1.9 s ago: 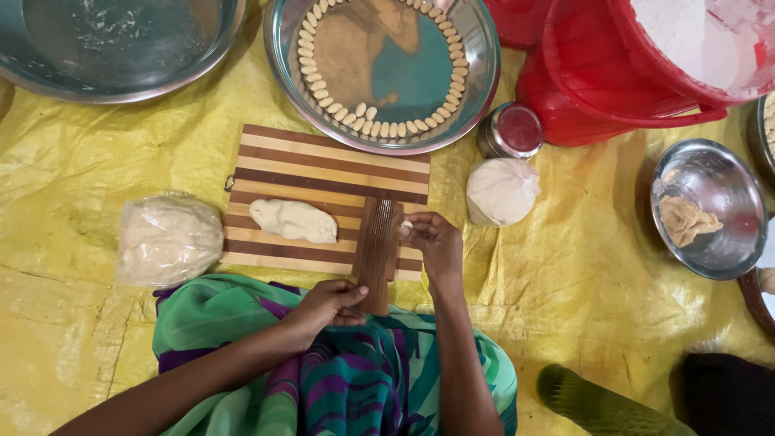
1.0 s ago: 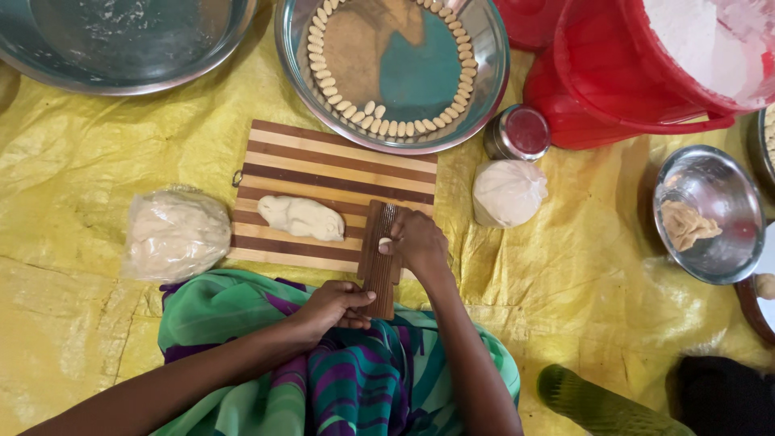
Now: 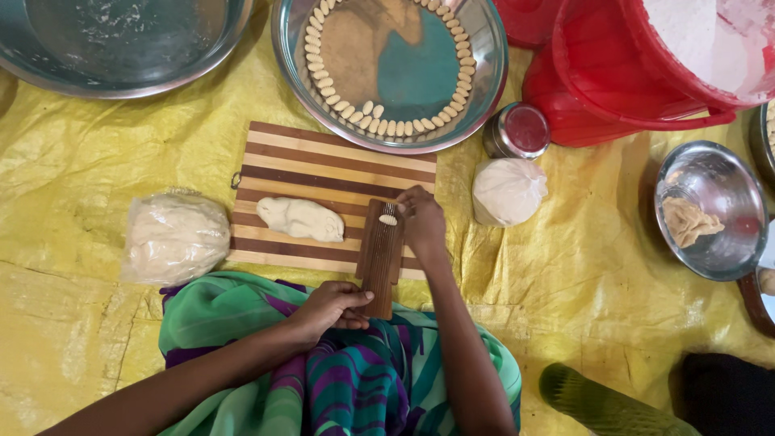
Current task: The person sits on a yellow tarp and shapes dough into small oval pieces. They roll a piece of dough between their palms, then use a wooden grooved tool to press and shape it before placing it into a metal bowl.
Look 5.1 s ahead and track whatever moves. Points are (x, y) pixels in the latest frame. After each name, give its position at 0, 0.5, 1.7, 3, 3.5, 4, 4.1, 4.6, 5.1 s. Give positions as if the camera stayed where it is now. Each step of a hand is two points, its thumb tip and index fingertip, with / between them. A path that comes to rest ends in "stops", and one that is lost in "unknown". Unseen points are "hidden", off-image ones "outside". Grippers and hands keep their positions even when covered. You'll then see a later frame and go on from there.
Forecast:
small oval dough piece: (387, 219) (392, 214) (397, 115) (390, 111) stops
left hand: (368, 292)/(367, 304) (364, 298)/(364, 305) (287, 252)/(295, 259) (329, 236)/(343, 208) (334, 234)/(341, 222) stops
right hand: (402, 208)/(402, 204) (397, 216)/(402, 207) (407, 115)/(405, 111) (345, 233)/(350, 225) (343, 228)/(351, 224) (350, 230)/(343, 222) (352, 232)/(346, 219) (343, 232)/(349, 221) (337, 230)/(342, 219)

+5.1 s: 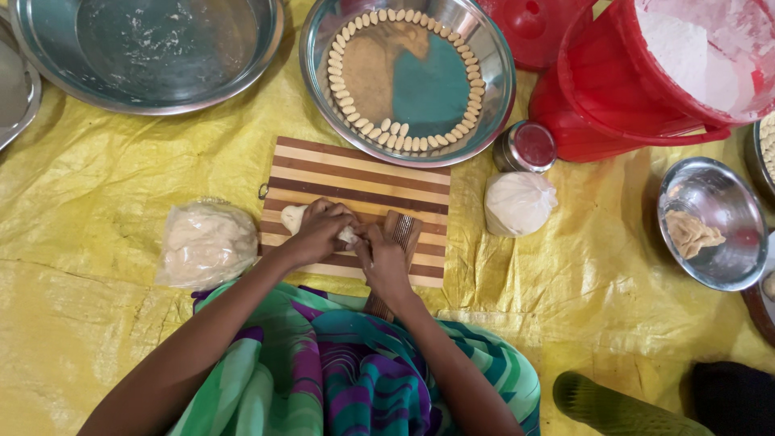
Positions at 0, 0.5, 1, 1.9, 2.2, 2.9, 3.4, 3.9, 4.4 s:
small oval dough piece: hidden hidden hidden (359, 240) (356, 237) (377, 235) (337, 251) (330, 257) hidden
left hand: (353, 250)/(357, 230) (357, 248)/(357, 233) (355, 243)/(358, 234) (355, 243)/(353, 234) (355, 246)/(354, 235) (354, 244)/(354, 238) (333, 207)/(361, 204) (335, 202)/(365, 190) (352, 183)/(403, 175)
right hand: (355, 242)/(359, 232) (363, 241)/(358, 234) (358, 241)/(360, 233) (363, 249)/(358, 233) (363, 244)/(364, 239) (385, 239)/(378, 231) (345, 257)/(346, 243) (341, 256)/(333, 232) (376, 250)/(383, 193)

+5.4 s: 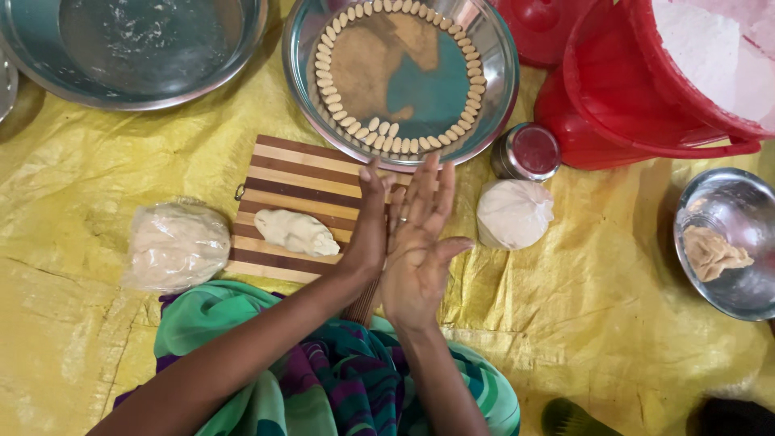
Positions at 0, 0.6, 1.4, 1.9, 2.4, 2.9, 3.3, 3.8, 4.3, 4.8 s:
small oval dough piece: hidden (394, 264) (365, 232) (350, 215) (374, 213) (379, 250) (367, 251) (365, 253) (370, 243) (371, 227)
left hand: (361, 176)/(379, 155) (380, 172)/(389, 148) (386, 177)/(398, 148) (300, 164)/(298, 149) (352, 317)/(342, 302) (353, 306)/(351, 305) (351, 309)/(349, 309) (351, 310)/(350, 308) (349, 311)/(349, 308) (345, 314)/(343, 310)
right hand: (467, 236)/(448, 158) (478, 238)/(463, 162) (485, 234)/(472, 160) (365, 212)/(358, 203) (378, 209)/(373, 203) (378, 250)/(381, 242) (368, 259)/(373, 246) (368, 262)/(380, 236) (372, 241)/(390, 223) (389, 224)/(393, 216)

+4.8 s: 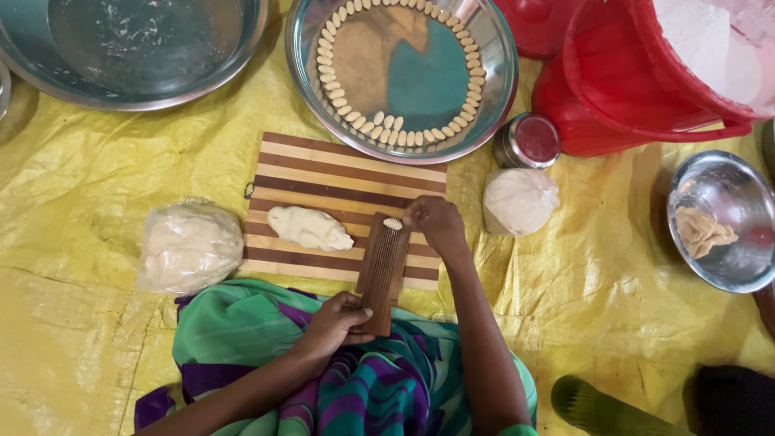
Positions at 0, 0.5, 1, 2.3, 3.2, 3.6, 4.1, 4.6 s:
small oval dough piece: (392, 223) (384, 219) (412, 131) stops
small oval dough piece: hidden hidden hidden hidden (358, 236) (361, 233) (362, 236) (379, 236)
left hand: (368, 310)/(365, 306) (365, 323)/(363, 312) (324, 303)/(321, 295) (345, 253)/(361, 214) (352, 249)/(357, 224) (356, 239)/(361, 223) (358, 239)/(358, 237) (354, 232)/(357, 229)
right hand: (406, 219)/(409, 211) (388, 226)/(393, 214) (426, 131)/(421, 125) (352, 250)/(355, 231) (351, 240)/(354, 227) (356, 240)/(355, 225) (364, 238)/(361, 229) (374, 244)/(372, 233)

